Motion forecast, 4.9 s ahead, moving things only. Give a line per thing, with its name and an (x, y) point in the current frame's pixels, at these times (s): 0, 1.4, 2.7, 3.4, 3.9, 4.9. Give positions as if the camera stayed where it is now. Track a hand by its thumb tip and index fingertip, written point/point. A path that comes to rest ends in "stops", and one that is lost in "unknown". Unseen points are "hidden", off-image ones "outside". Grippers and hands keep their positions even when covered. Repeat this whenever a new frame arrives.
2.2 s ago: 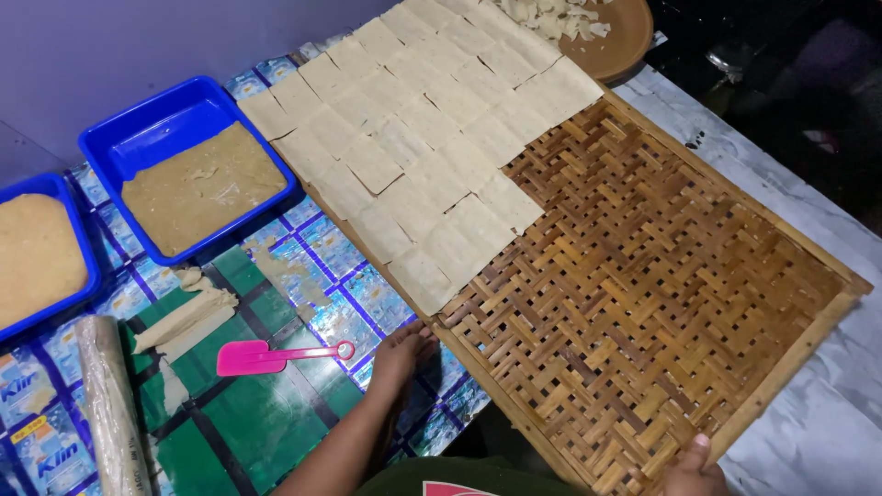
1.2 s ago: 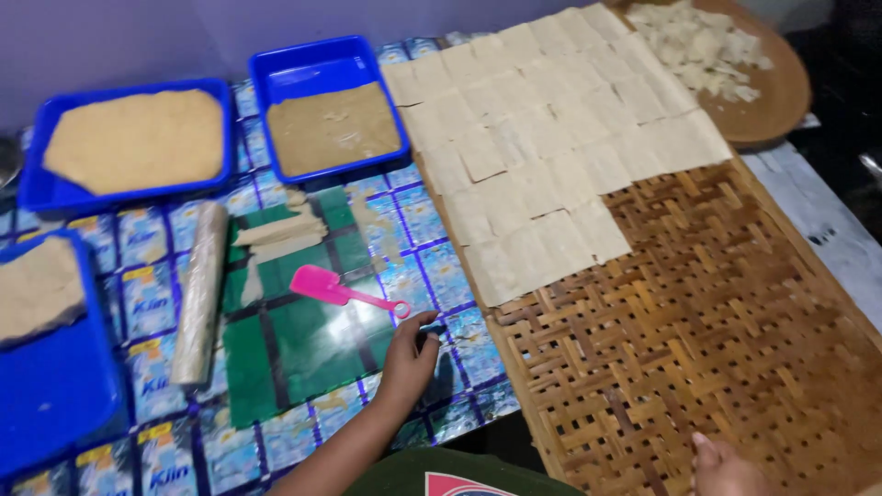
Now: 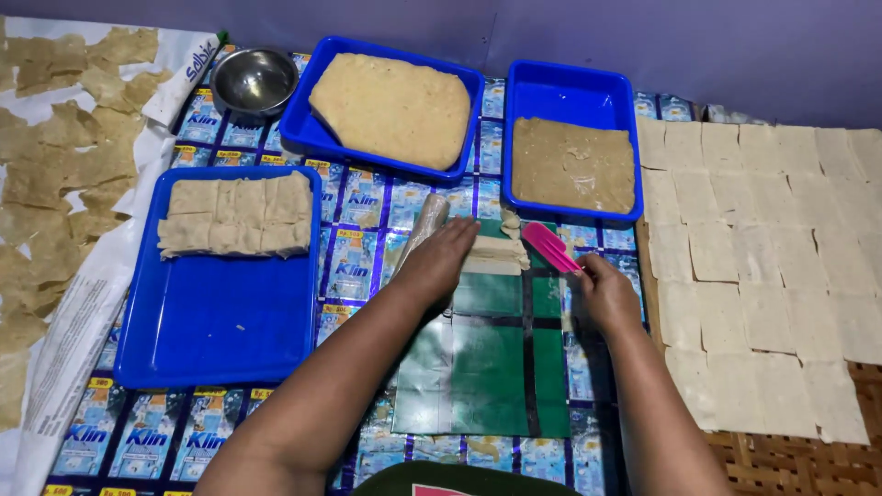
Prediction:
pink plastic spatula: (562, 260) (574, 294) hidden hidden (598, 321) (598, 321)
plastic-wrapped rolling pin: (418, 241) (430, 279) (478, 264) (483, 284) (478, 321) (474, 246)
lump of pale dough: (493, 254) (497, 268) (479, 253) (482, 266) (479, 289) (472, 269)
left hand: (458, 251)/(478, 227) (376, 327)/(377, 283) (441, 230)/(431, 238) (439, 250)/(438, 220) (443, 327)/(438, 290) (439, 187)/(427, 159)
right hand: (580, 276)/(577, 267) (556, 278)/(562, 246) (515, 238)/(532, 251) (522, 253)/(528, 214) (517, 320)/(537, 283) (511, 193)/(531, 162)

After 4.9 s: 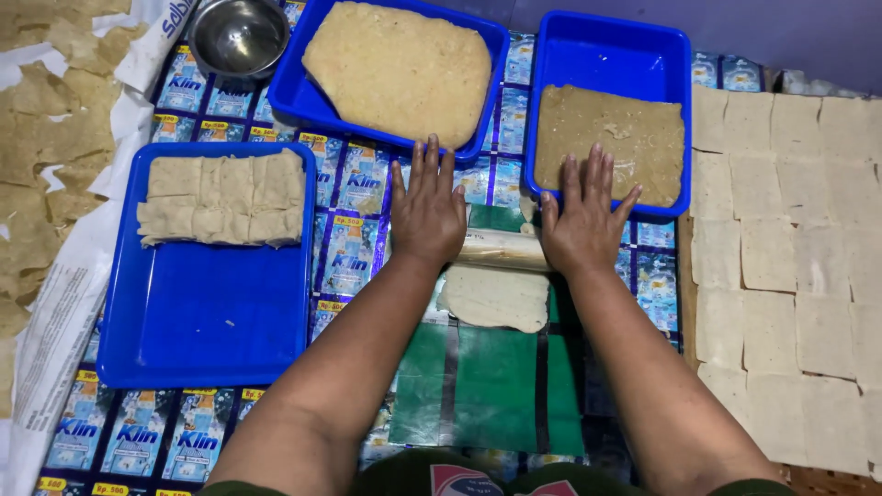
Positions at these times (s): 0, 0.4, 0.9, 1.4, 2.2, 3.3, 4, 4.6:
pink plastic spatula: (631, 337) (631, 337) (631, 337) (631, 337) (631, 337) (607, 303) (589, 341) (547, 362)
plastic-wrapped rolling pin: (499, 249) (495, 309) (491, 282) (492, 244) (492, 298) (383, 295) stops
left hand: (463, 187)/(450, 151) (456, 303)/(445, 270) (451, 253)/(441, 223) (453, 195)/(446, 158) (450, 239)/(445, 195) (385, 359)/(351, 326) (398, 367)/(394, 332) (399, 367)/(395, 332)
right hand: (546, 195)/(572, 158) (534, 299)/(552, 262) (529, 257)/(549, 215) (526, 200)/(549, 162) (531, 245)/(548, 205) (607, 324)/(618, 298) (584, 364)/(597, 358) (542, 384)/(549, 384)

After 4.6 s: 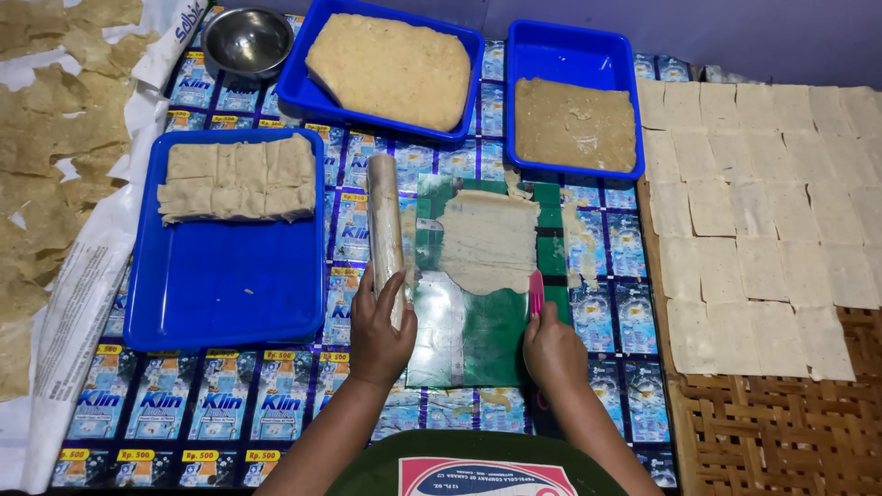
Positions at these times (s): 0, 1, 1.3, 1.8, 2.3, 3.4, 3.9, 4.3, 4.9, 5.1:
pink plastic spatula: (536, 303) (537, 229) (587, 258) (570, 268) (525, 266) (467, 321) (462, 282) (463, 248) (589, 240) (575, 246)
right hand: (534, 319)/(540, 323) (539, 242)/(546, 247) (593, 266)/(596, 267) (580, 276)/(579, 273) (535, 273)/(535, 272) (466, 338)/(479, 329) (462, 298)/(475, 297) (463, 263)/(476, 265) (603, 257)/(604, 249) (585, 255)/(589, 254)

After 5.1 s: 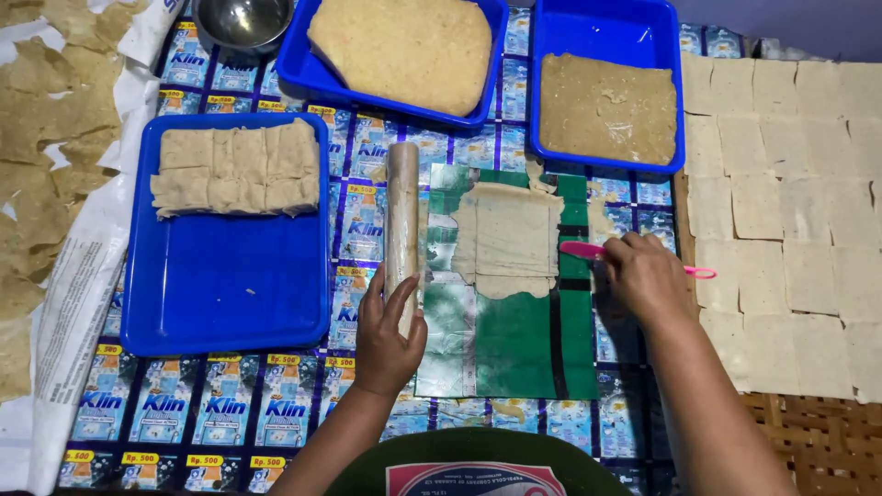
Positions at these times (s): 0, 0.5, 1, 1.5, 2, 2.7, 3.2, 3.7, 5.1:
pink plastic spatula: (599, 254) (587, 234) (528, 228) (571, 254) (579, 264) (609, 282) (562, 295) (475, 232) (533, 269)
lump of pale dough: (507, 238) (507, 238) (507, 238) (507, 238) (507, 238) (507, 238) (507, 238) (489, 205) (514, 205)
left hand: (417, 314)/(419, 277) (415, 314)/(416, 280) (410, 314)/(411, 280) (408, 314)/(410, 279) (409, 316)/(410, 282) (407, 316)/(410, 281) (408, 318)/(409, 284) (406, 316)/(408, 283) (492, 237)/(511, 247)
right hand: (609, 262)/(614, 261) (599, 239)/(601, 240) (536, 236)/(543, 233) (583, 274)/(573, 250) (586, 280)/(568, 261) (614, 283)/(622, 301) (564, 296)/(578, 312) (487, 232)/(497, 241) (536, 293)/(542, 290)

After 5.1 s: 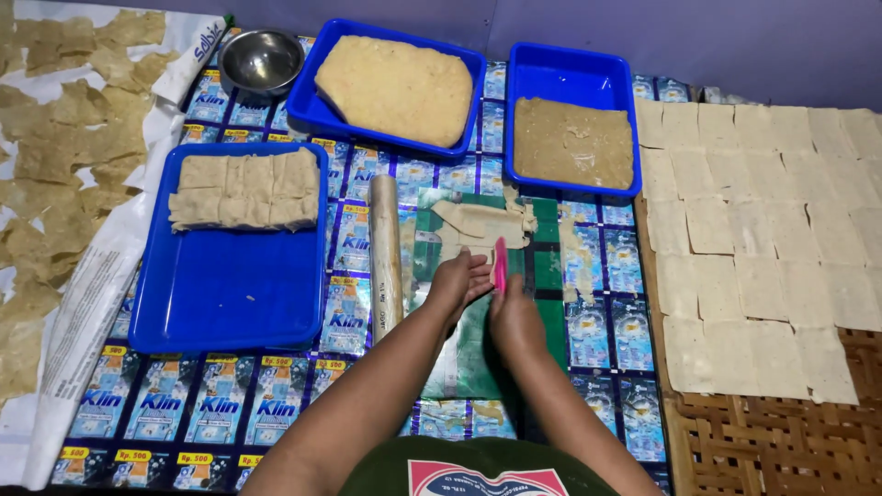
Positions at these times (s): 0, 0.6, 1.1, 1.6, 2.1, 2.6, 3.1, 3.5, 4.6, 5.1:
pink plastic spatula: (500, 276) (513, 279) (517, 294) (503, 298) (503, 298) (503, 298) (503, 298) (503, 298) (506, 294) (481, 301)
thin rectangular dough piece: (481, 260) (488, 264) (541, 289) (612, 323) (796, 341) outside outside outside (831, 355) (831, 355)
left hand: (462, 248)/(481, 259) (484, 253)/(478, 260) (475, 254)/(477, 246) (593, 292)/(590, 291) (763, 304)/(768, 302) (876, 299)/(876, 304) outside/(881, 289) outside/(874, 296) (421, 327)/(424, 297) (418, 324)/(423, 295)
right hand: (502, 294)/(508, 293) (512, 299)/(514, 296) (512, 312)/(523, 301) (669, 329)/(627, 315) (828, 370)/(816, 360) outside outside outside (514, 334)/(520, 303) (517, 314)/(492, 300)

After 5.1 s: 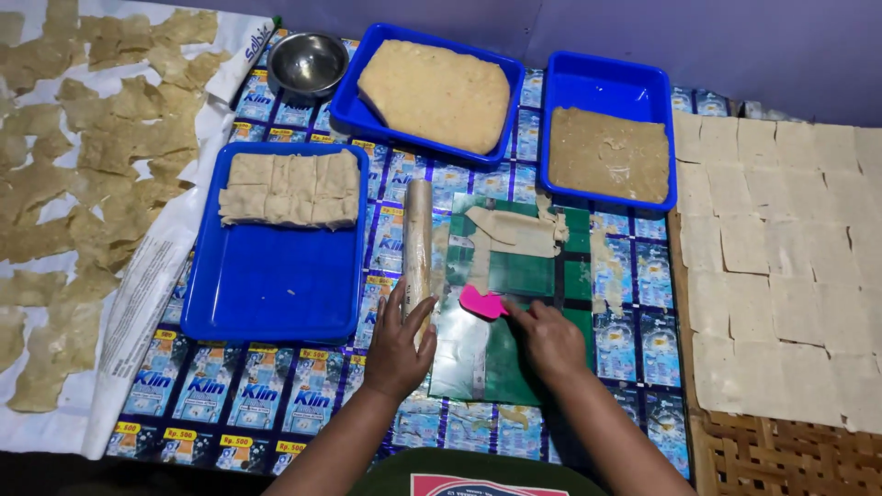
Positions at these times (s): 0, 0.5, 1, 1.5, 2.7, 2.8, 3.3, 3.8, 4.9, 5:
pink plastic spatula: (495, 307) (535, 265) (577, 259) (552, 292) (558, 209) (549, 206) (513, 219) (488, 218) (553, 253) (549, 260)
lump of pale dough: (515, 231) (511, 232) (513, 235) (513, 235) (513, 235) (513, 235) (497, 233) (521, 239) (507, 236) (508, 238)
right hand: (531, 323)/(506, 307) (535, 282)/(536, 275) (578, 271)/(570, 265) (578, 299)/(565, 286) (580, 217)/(571, 208) (576, 215)/(562, 203) (532, 243)/(531, 233) (483, 249)/(490, 244) (557, 286)/(556, 250) (562, 292)/(548, 260)

